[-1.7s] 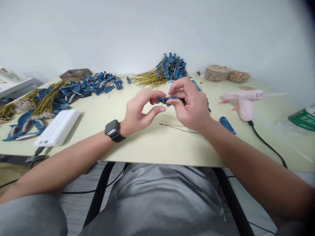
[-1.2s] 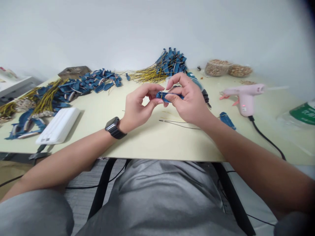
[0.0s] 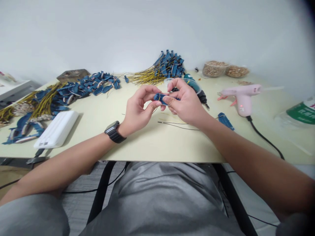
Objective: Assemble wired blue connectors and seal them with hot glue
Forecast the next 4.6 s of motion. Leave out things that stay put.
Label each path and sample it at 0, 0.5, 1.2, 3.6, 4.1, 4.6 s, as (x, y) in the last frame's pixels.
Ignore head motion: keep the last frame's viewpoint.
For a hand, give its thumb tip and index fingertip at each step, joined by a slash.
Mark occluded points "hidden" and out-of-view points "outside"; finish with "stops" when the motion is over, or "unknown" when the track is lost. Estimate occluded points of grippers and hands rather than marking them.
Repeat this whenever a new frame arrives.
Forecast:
blue connector with yellow and black wires: (161, 98) (161, 98) (161, 99) (161, 102) (159, 108) (154, 107)
pink hot glue gun: (243, 95) (243, 95) (243, 95) (243, 94) (220, 90) (189, 85)
left hand: (163, 106)/(158, 94) (164, 108)/(158, 94) (164, 109)/(157, 93) (160, 97)/(157, 98) (158, 103)/(158, 105) (155, 105)/(155, 104)
right hand: (156, 100)/(169, 91) (154, 97)/(169, 91) (156, 97)/(169, 90) (232, 106)/(238, 109) unknown

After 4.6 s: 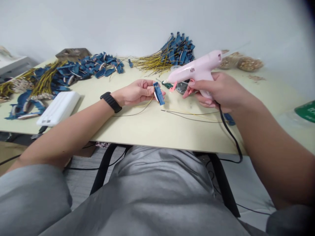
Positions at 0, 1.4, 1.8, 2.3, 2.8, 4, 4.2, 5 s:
blue connector with yellow and black wires: (159, 94) (160, 99) stops
pink hot glue gun: (199, 71) (194, 78) stops
left hand: (161, 91)/(159, 91) (160, 94)/(161, 96) (161, 95)/(162, 96) (161, 97)/(165, 97) (161, 97)/(163, 96) stops
right hand: (187, 88)/(186, 95) (177, 91)/(188, 101) (177, 90)/(188, 102) (179, 94)/(188, 102) (178, 93)/(189, 102) (177, 94)/(191, 102) stops

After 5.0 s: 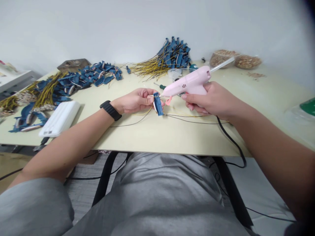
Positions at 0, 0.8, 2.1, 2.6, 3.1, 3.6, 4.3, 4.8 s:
pink hot glue gun: (191, 83) (192, 83) (192, 83) (192, 84) (192, 84) (192, 85) (189, 88) (187, 90)
right hand: (174, 98)/(191, 105) (174, 97)/(192, 105) (175, 97)/(192, 105) (174, 98)/(193, 104) (174, 98)/(190, 106) (176, 98)/(187, 104) (177, 106)/(193, 109) (177, 106)/(196, 109)

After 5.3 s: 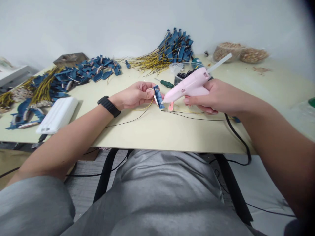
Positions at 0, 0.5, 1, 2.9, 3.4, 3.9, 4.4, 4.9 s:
blue connector with yellow and black wires: (158, 97) (158, 96) (158, 92) (137, 120) (134, 127) (135, 127) (139, 124) (146, 117)
pink hot glue gun: (190, 85) (193, 81) (193, 83) hidden (224, 55) (250, 39) (285, 17) (279, 71)
left hand: (159, 94)/(158, 93) (161, 93)/(158, 92) (160, 88)/(156, 89) (139, 112)/(145, 114) (138, 119)/(143, 121) (137, 121)/(143, 122) (141, 117)/(146, 120) (143, 114)/(153, 112)

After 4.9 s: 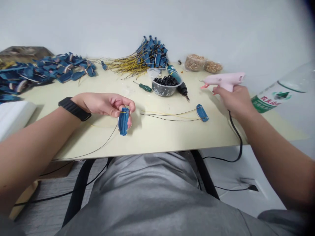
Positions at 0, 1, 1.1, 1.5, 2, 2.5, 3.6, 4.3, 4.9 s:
blue connector with yellow and black wires: (124, 121) (124, 120) (125, 120) (127, 114) (129, 107) stops
pink hot glue gun: (225, 81) (215, 90) stops
left hand: (119, 119)/(131, 116) (121, 117)/(131, 115) (121, 117)/(131, 114) (121, 111)/(132, 108) (124, 102)/(136, 98) (122, 102)/(135, 98) (124, 101)/(137, 97) (125, 103)/(135, 100) (125, 103)/(134, 99)
right hand: (213, 92)/(215, 92) (224, 111)/(239, 106) (220, 109)/(236, 107) (148, 120)/(148, 104) (134, 123)/(121, 94) (131, 122)/(120, 92) (131, 124)/(121, 95) (130, 124)/(122, 96) (128, 125)/(123, 96)

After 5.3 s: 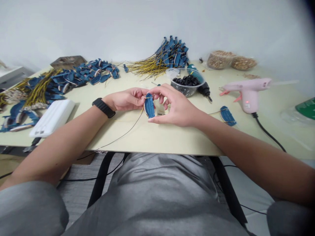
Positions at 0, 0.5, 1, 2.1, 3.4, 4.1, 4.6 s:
blue connector with yellow and black wires: (150, 106) (150, 106) (152, 106) (156, 103) (154, 103) stops
left hand: (149, 102)/(153, 100) (149, 102)/(155, 102) (150, 102)/(154, 99) (138, 101)/(142, 94) (154, 102)/(152, 96) stops
right hand: (149, 123)/(146, 96) (150, 122)/(147, 98) (151, 120)/(150, 98) (155, 113)/(156, 97) (150, 115)/(153, 99) (153, 114)/(156, 97) (154, 114)/(156, 97)

